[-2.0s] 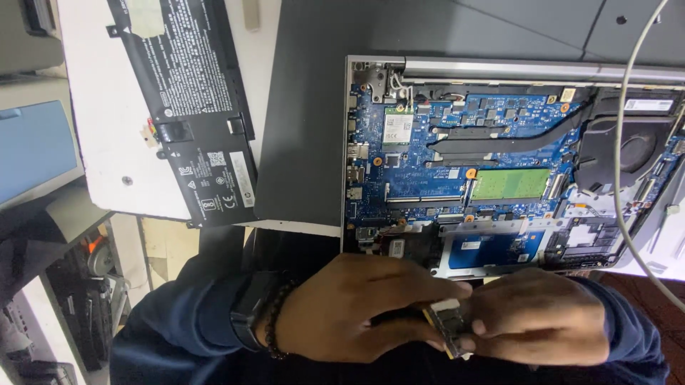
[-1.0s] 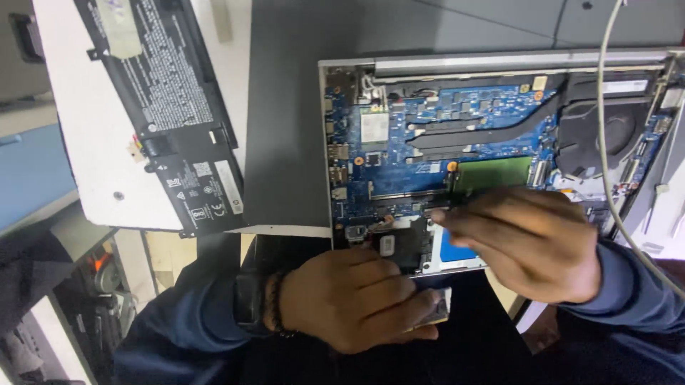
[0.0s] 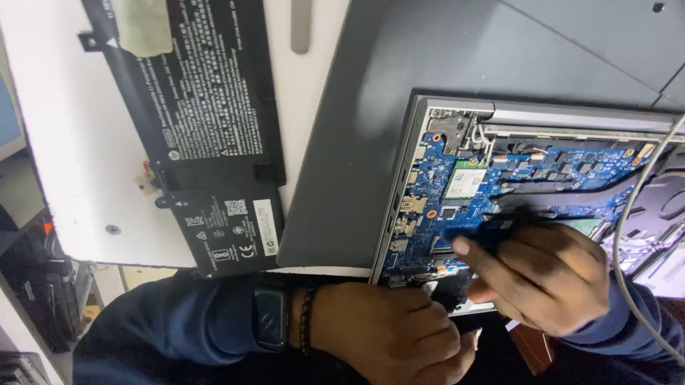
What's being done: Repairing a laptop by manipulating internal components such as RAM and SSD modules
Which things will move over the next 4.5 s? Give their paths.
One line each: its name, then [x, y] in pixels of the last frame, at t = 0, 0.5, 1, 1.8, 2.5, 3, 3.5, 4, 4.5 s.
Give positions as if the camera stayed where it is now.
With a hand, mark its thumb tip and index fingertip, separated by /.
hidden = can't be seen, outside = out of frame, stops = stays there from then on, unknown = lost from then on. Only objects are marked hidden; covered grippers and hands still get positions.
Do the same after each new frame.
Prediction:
black RAM module with gold contacts: [476, 338] [475, 335] [476, 337] [477, 346] [463, 371] [484, 381] [508, 379] [604, 384] [564, 256]
left hand: [459, 360]/[476, 342] [457, 362]/[475, 340] [456, 366]/[471, 344] [474, 375]/[475, 341] [468, 384]/[489, 362] [488, 382]/[515, 371] [498, 383]/outside [550, 358]/[606, 371] [527, 276]/[594, 277]
right hand: [463, 279]/[464, 242] [461, 285]/[465, 249] [466, 267]/[466, 246] [504, 291]/[502, 256] [516, 302]/[539, 268] outside outside outside [590, 237]/[609, 221]

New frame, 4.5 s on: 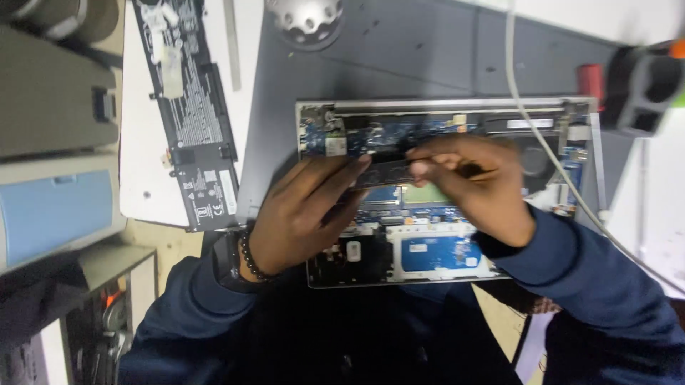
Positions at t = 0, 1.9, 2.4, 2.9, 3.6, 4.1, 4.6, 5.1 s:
black RAM module with gold contacts: [382, 173] [366, 191] [368, 193] [364, 194] [379, 206] [376, 202] [374, 201] [370, 214]
left hand: [362, 189]/[369, 163] [354, 205]/[362, 180] [355, 206]/[361, 182] [355, 208]/[356, 180] [368, 226]/[360, 196] [363, 216]/[360, 193] [361, 213]/[362, 193] [367, 218]/[361, 196]

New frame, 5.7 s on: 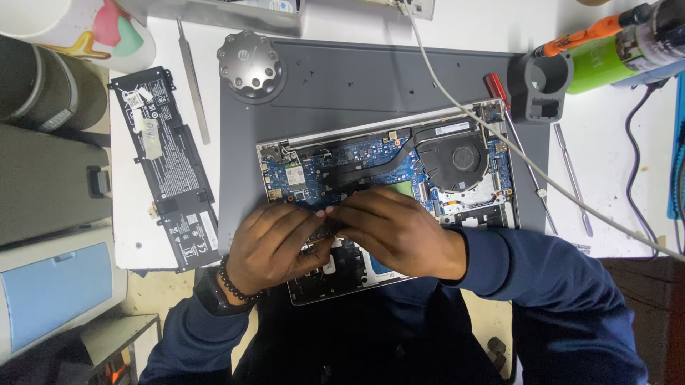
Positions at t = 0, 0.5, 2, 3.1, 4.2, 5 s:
black RAM module with gold contacts: [326, 228] [332, 228] [321, 208] [325, 209] stops
left hand: [331, 234]/[323, 215] [332, 234]/[325, 214] [313, 221]/[294, 192] [317, 219]/[313, 200] [312, 218]/[310, 203] [312, 215]/[312, 203]
right hand: [339, 233]/[332, 218] [340, 232]/[333, 215] [348, 202]/[337, 195] [336, 205]/[326, 197] [341, 217]/[327, 204] [338, 220]/[324, 202]

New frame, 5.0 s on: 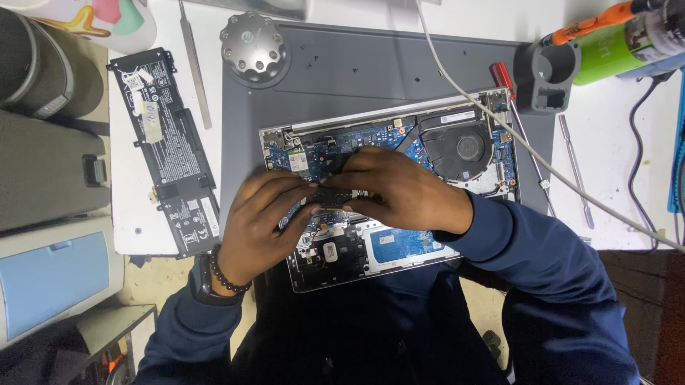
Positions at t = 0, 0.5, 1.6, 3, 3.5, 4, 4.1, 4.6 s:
left hand: [314, 200]/[315, 188] [319, 206]/[318, 189] [315, 204]/[311, 186] [300, 196]/[308, 188] [308, 200]/[317, 187] [306, 200]/[316, 189] [309, 201]/[317, 188] [312, 202]/[317, 191]
right hand: [341, 205]/[327, 187] [344, 202]/[329, 187] [335, 201]/[324, 183] [333, 190]/[328, 188] [337, 182]/[330, 185] [338, 186]/[334, 187] stops

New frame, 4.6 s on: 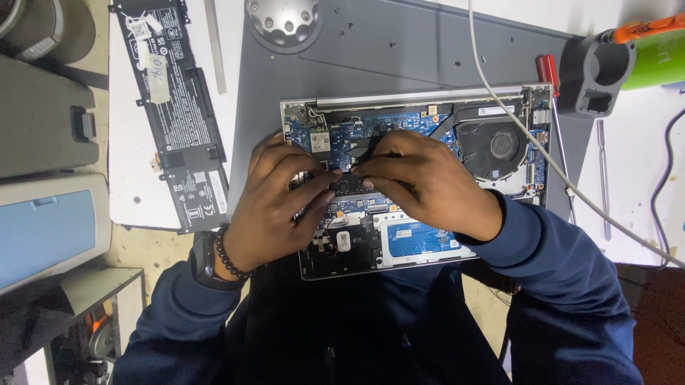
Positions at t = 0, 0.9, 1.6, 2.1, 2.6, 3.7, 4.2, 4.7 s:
black RAM module with gold contacts: [347, 185] [347, 186] [346, 187] [347, 187] [351, 191] [365, 194] stops
left hand: [333, 188]/[340, 176] [343, 196]/[339, 178] [341, 194]/[335, 184] [337, 196]/[335, 186] [346, 201]/[346, 187] [347, 205]/[372, 187] [353, 204]/[372, 186] [376, 207]/[379, 181]
right hand: [363, 179]/[361, 176] [358, 197]/[362, 181] [366, 193]/[362, 181] [369, 191]/[364, 181] [371, 196]/[364, 182] [414, 279]/[415, 257] [438, 252]/[439, 247] [440, 249]/[438, 248]

